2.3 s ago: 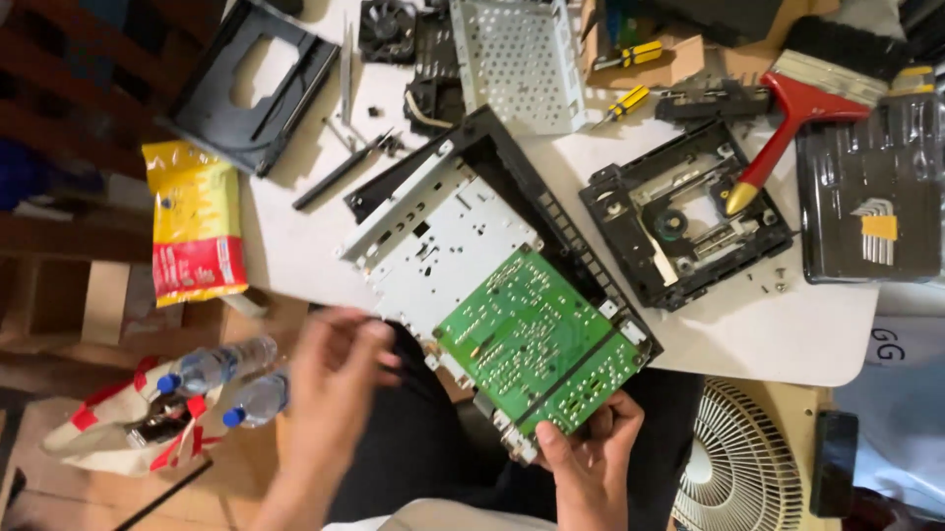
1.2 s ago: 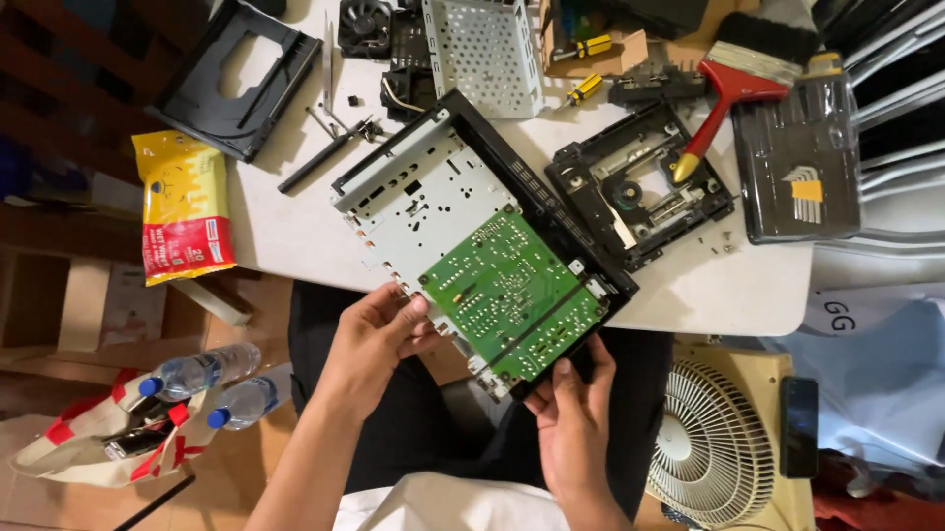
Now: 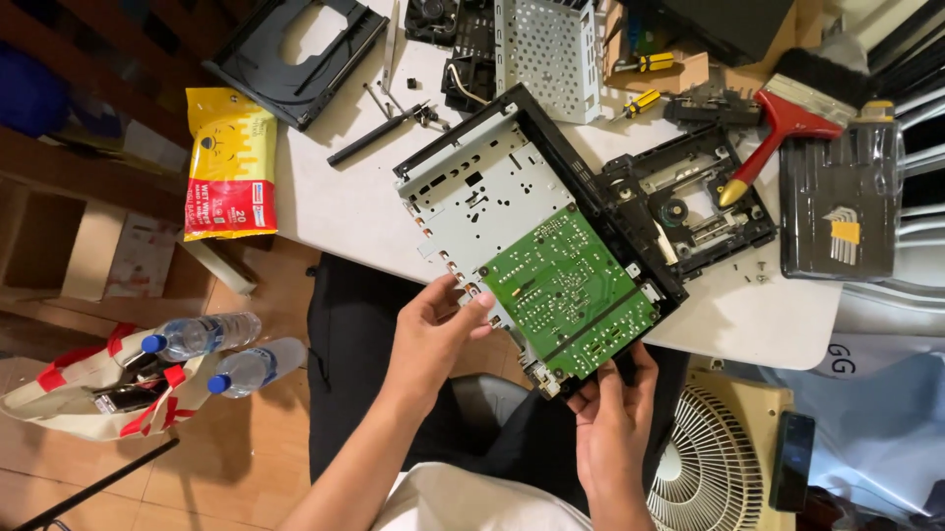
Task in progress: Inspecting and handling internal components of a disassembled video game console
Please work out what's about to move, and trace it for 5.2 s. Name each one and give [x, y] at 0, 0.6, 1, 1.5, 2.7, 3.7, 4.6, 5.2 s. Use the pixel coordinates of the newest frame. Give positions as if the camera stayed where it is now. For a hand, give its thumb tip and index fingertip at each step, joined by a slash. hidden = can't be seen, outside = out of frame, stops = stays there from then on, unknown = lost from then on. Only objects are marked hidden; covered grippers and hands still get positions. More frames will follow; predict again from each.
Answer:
console motherboard on metal chassis: [526, 248] [526, 251] [519, 245] [507, 239] [511, 244] [517, 244] [509, 228] [527, 240]
green and brown power supply board: [569, 295] [571, 297] [552, 297] [532, 295] [531, 297] [536, 290] [541, 285] [569, 285]
black plastic console bottom case: [543, 239] [543, 242] [547, 235] [544, 231] [546, 234] [544, 234] [565, 246] [560, 253]
left hand: [482, 301]/[469, 275] [503, 292]/[492, 295] [493, 284]/[452, 247] [468, 276]/[426, 247] [465, 273]/[437, 247] [475, 275]/[436, 251] [479, 267]/[428, 240] [524, 279]/[482, 234]
right hand: [606, 369]/[624, 337] [604, 375]/[629, 340] [581, 384]/[612, 352] [572, 378]/[601, 347] [557, 385]/[586, 341] [575, 364]/[585, 345] [602, 364]/[607, 348] [598, 361]/[599, 343]

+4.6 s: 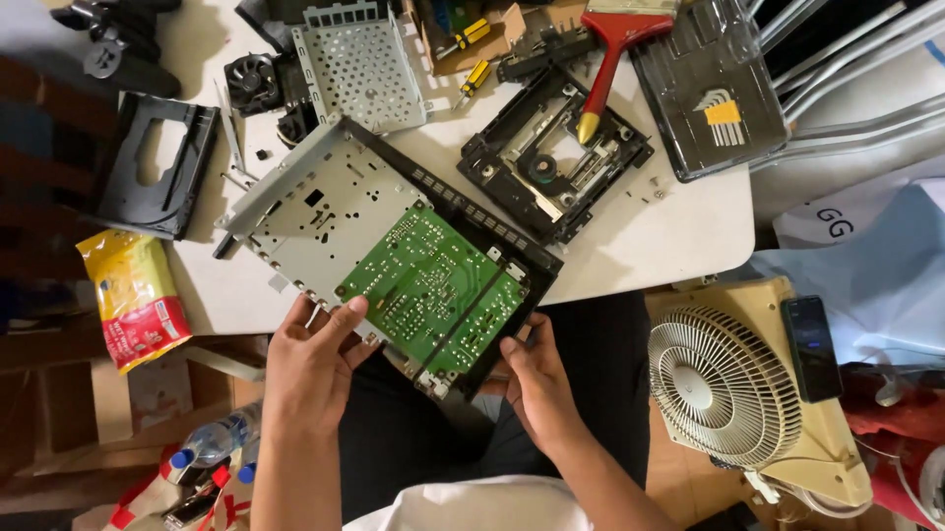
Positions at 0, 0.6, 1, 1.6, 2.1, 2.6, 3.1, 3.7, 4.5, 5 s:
console motherboard on metal chassis: [376, 254] [374, 263] [359, 267] [493, 283] [444, 348] [448, 359] [429, 305] [388, 279] [389, 275] [350, 266]
metal shield plate with heatsink: hidden hidden hidden [493, 283] [448, 344] [449, 356] [431, 301] [390, 275] [391, 272] [353, 263]
black plastic console bottom case: [413, 254] [410, 263] [411, 257] [258, 260] [258, 260] [258, 260] [258, 260] [258, 260] [398, 257] [388, 261]
left hand: [346, 305]/[313, 294] [376, 303]/[338, 273] [356, 319]/[321, 278] [397, 359]/[364, 300] [404, 410]/[405, 422] [336, 376]/[302, 374] [354, 372]/[371, 319] [357, 308]/[349, 308] [345, 307]/[358, 309] [320, 322]/[326, 305]
right hand: [509, 344]/[516, 325] [503, 343]/[508, 323] [523, 336]/[535, 321] [590, 360]/[462, 294] [559, 350]/[498, 318] [526, 354]/[500, 317] [474, 265]/[433, 221] [429, 236]/[423, 185] [484, 360]/[482, 339] [494, 364]/[490, 334]

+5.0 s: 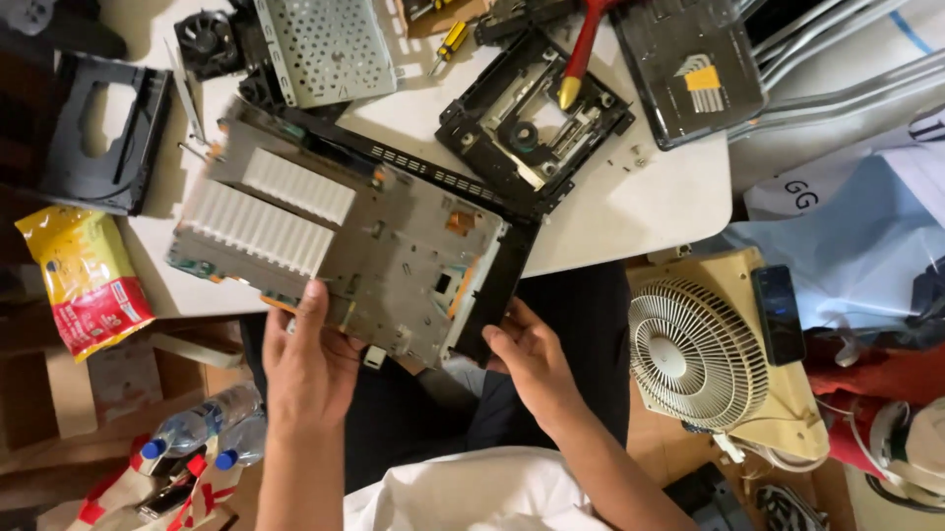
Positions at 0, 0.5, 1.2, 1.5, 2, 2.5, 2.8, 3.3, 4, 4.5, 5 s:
console motherboard on metal chassis: [340, 236] [377, 249] [375, 245] [378, 246] [381, 256] [379, 249] [383, 253] [380, 248] [380, 265] [384, 275] [396, 271]
metal shield plate with heatsink: [343, 233] [380, 247] [378, 243] [381, 245] [384, 253] [382, 248] [386, 252] [383, 247] [383, 262] [384, 251] [327, 222]
left hand: [310, 293]/[316, 277] [343, 295]/[344, 289] [348, 298]/[347, 288] [346, 296]/[349, 290] [348, 295]/[352, 292] [349, 283]/[344, 268] [350, 290]/[345, 278] [344, 290]/[348, 284] [327, 296]/[332, 336] [340, 316]/[340, 276] [276, 284]/[274, 238]
right hand: [489, 336]/[483, 307] [492, 329]/[483, 305] [489, 331]/[484, 303] [496, 330]/[483, 302] [497, 326]/[492, 300] [497, 326]/[502, 295] [493, 325]/[492, 297] [500, 324]/[540, 281] [440, 370]/[449, 327] [480, 331]/[481, 297] [475, 364]/[488, 311]

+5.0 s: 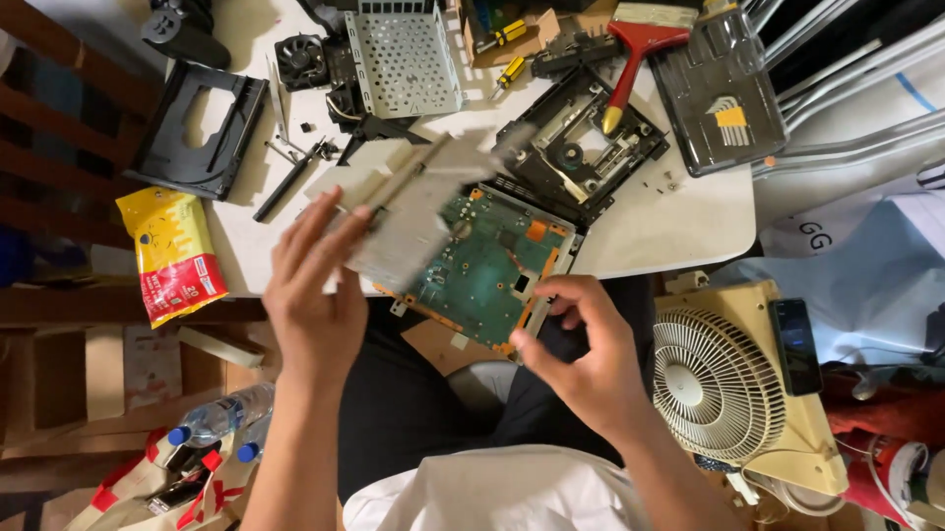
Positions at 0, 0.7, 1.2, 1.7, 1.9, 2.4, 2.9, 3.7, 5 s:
metal shield plate with heatsink: [406, 204] [294, 137] [268, 113] [272, 116] [256, 108] [155, 103] [118, 105] [237, 146] [447, 255]
left hand: [353, 255]/[365, 211] [276, 195]/[280, 189] [256, 178]/[270, 180] [259, 182]/[269, 173] [242, 173]/[261, 196] [125, 186]/[138, 177] [100, 164]/[105, 149] [211, 176]/[217, 167] [437, 304]/[447, 297]
right hand: [521, 344]/[537, 296] [507, 358]/[531, 298] [504, 357]/[524, 306] [503, 363]/[513, 316] [505, 360]/[509, 321] [503, 358]/[510, 322] [505, 362]/[507, 321] [508, 361]/[512, 321] [499, 357]/[544, 303]

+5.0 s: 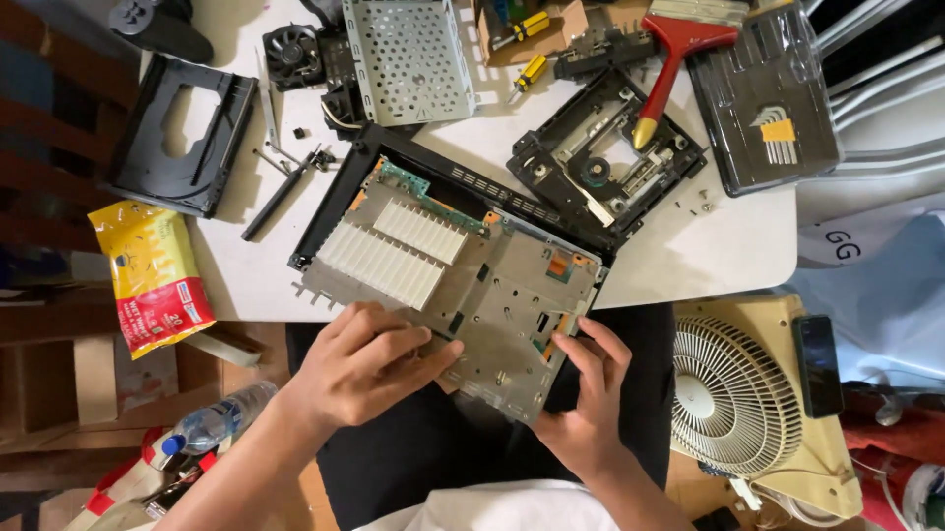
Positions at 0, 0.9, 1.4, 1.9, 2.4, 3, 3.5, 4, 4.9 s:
console motherboard on metal chassis: [458, 280] [455, 279] [456, 283] [460, 283] [455, 288] [457, 308] [452, 312] [462, 288] [456, 275]
metal shield plate with heatsink: [450, 292] [462, 278] [463, 281] [463, 281] [458, 286] [459, 306] [454, 310] [463, 284] [459, 271]
left hand: [440, 347]/[451, 343] [408, 353]/[455, 313] [396, 372]/[447, 322] [404, 372]/[450, 328] [417, 351]/[414, 332] [415, 363]/[411, 355] [399, 363]/[405, 350] [389, 327]/[376, 305] [417, 315]/[432, 321]
right hand: [507, 390]/[556, 336] [510, 386]/[545, 336] [508, 387]/[548, 339] [507, 392]/[544, 362] [508, 395]/[541, 352] [507, 385]/[486, 378] [512, 378]/[487, 371] [500, 391]/[466, 347] [492, 380]/[471, 358]

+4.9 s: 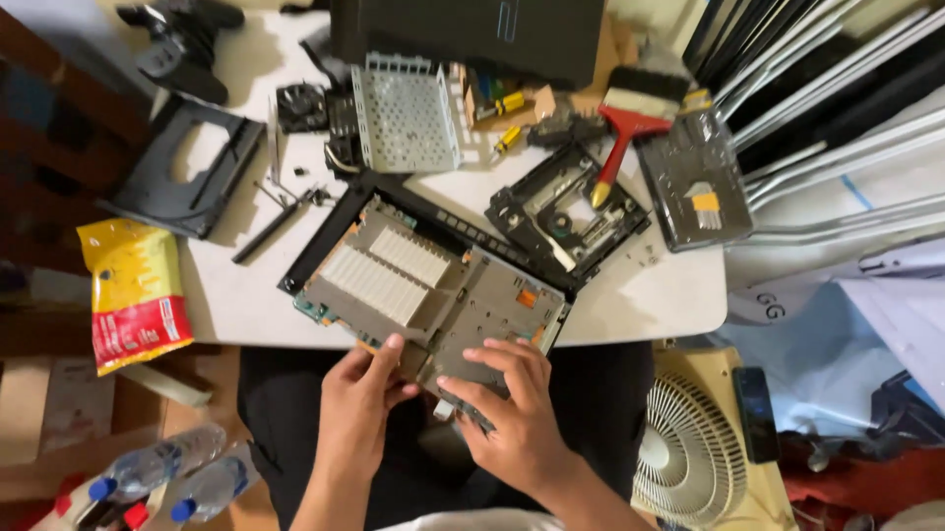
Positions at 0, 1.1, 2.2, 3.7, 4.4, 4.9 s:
console motherboard on metal chassis: [433, 305] [402, 306] [433, 326] [294, 370] [307, 361] [307, 362]
green and brown power supply board: hidden hidden hidden [401, 271] [389, 271] [476, 244]
metal shield plate with heatsink: [436, 302] [405, 304] [435, 324] [296, 368] [309, 360] [308, 360]
black plastic console bottom case: [428, 285] [428, 285] [427, 285] [432, 273] [409, 259] [409, 259]
left hand: [392, 342]/[406, 350] [376, 347]/[383, 339] [398, 365]/[408, 354] [230, 414]/[243, 381] [248, 411]/[261, 368] [247, 412]/[266, 366]
right hand: [461, 405]/[444, 381] [528, 382]/[552, 334] [544, 386]/[551, 344] [545, 333]/[574, 301] [404, 329]/[411, 243] [531, 260]/[488, 240]

